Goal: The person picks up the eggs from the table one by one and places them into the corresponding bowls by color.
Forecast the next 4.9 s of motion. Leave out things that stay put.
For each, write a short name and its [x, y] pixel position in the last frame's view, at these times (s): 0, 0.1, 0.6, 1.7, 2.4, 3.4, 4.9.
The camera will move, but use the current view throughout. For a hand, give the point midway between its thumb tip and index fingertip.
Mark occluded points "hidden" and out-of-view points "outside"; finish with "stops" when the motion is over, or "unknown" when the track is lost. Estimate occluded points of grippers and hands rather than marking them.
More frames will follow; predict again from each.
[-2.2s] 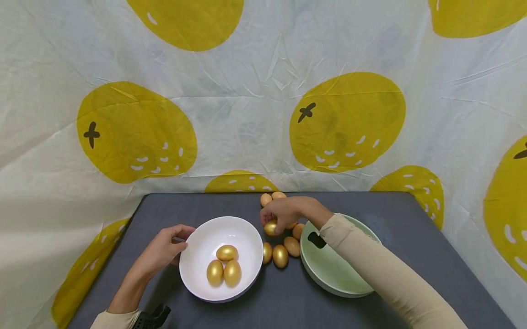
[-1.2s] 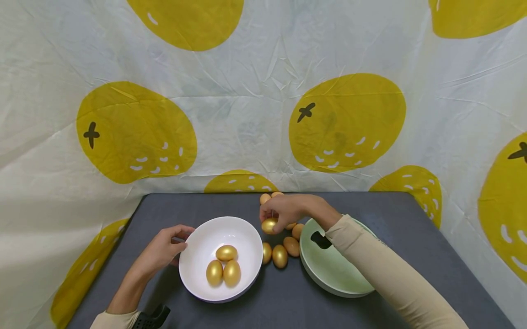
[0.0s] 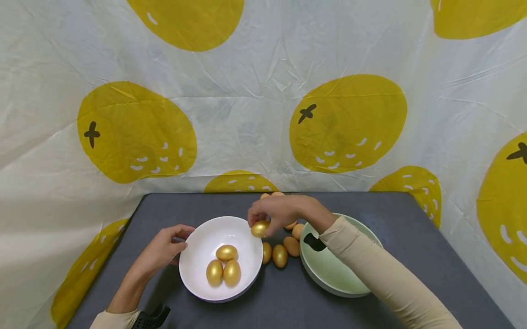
golden egg: [260, 228] [259, 229] [254, 233] [246, 248] [244, 256] [239, 260] [239, 260]
right hand: [263, 234] [262, 234] [256, 239] [251, 254] [249, 261] [259, 246] [283, 251]

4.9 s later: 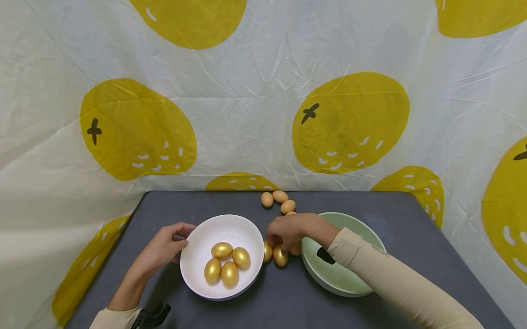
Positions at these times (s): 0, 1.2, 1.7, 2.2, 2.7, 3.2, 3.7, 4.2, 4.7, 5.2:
golden egg: [281, 255] [280, 253] [278, 246] [276, 241] [275, 238] [274, 235] [270, 232] [262, 234] [254, 243] [247, 257]
right hand: [284, 251] [287, 257] [286, 251] [283, 247] [283, 244] [281, 237] [276, 236] [266, 239] [259, 248] [252, 262]

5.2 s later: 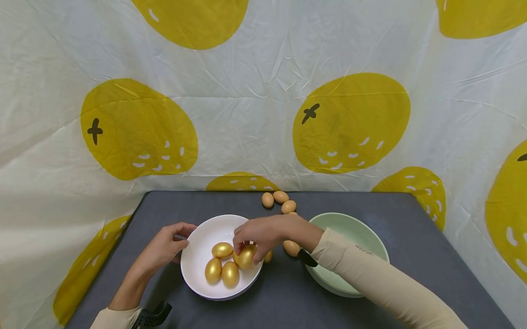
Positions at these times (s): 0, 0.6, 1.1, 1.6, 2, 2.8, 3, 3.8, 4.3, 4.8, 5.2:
golden egg: [247, 257] [244, 268] [239, 269] stops
golden egg: [268, 256] [268, 256] [268, 256] [268, 256] [268, 256] [268, 252] [272, 250] [274, 250] [273, 243] [273, 239] [274, 236]
right hand: [252, 263] [249, 273] [254, 260] [272, 238] [275, 243] [270, 244] [274, 244] [274, 250] [275, 248] [275, 243] [276, 239]

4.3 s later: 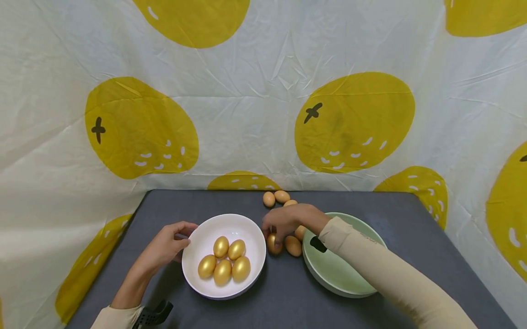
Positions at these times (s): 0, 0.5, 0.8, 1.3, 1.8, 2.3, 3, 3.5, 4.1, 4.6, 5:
golden egg: [274, 243] [274, 239] [276, 237] [276, 234] [273, 231] [266, 233] [254, 239] [251, 243] [249, 244] [246, 251] [246, 251]
right hand: [276, 248] [277, 243] [278, 239] [279, 236] [277, 234] [269, 236] [257, 243] [253, 248] [252, 249] [261, 232] [286, 220]

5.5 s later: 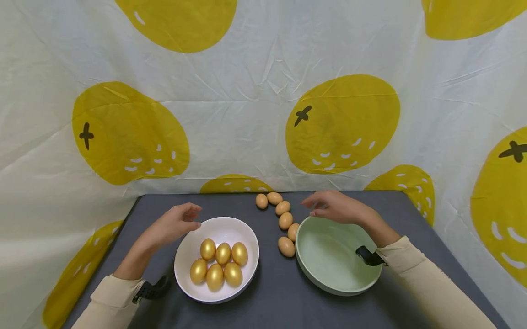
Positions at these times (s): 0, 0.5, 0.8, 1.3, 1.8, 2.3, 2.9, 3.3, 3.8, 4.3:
brown egg: [262, 201] [262, 201] [262, 201] [262, 201] [262, 201] [262, 201] [263, 200] [263, 200] [255, 207] [252, 208]
left hand: [206, 218] [224, 210] [236, 210] [250, 202] [256, 193] [262, 193] [269, 194] [268, 198] [264, 203] [255, 211]
right hand: [313, 211] [343, 214] [356, 222] [362, 225] stops

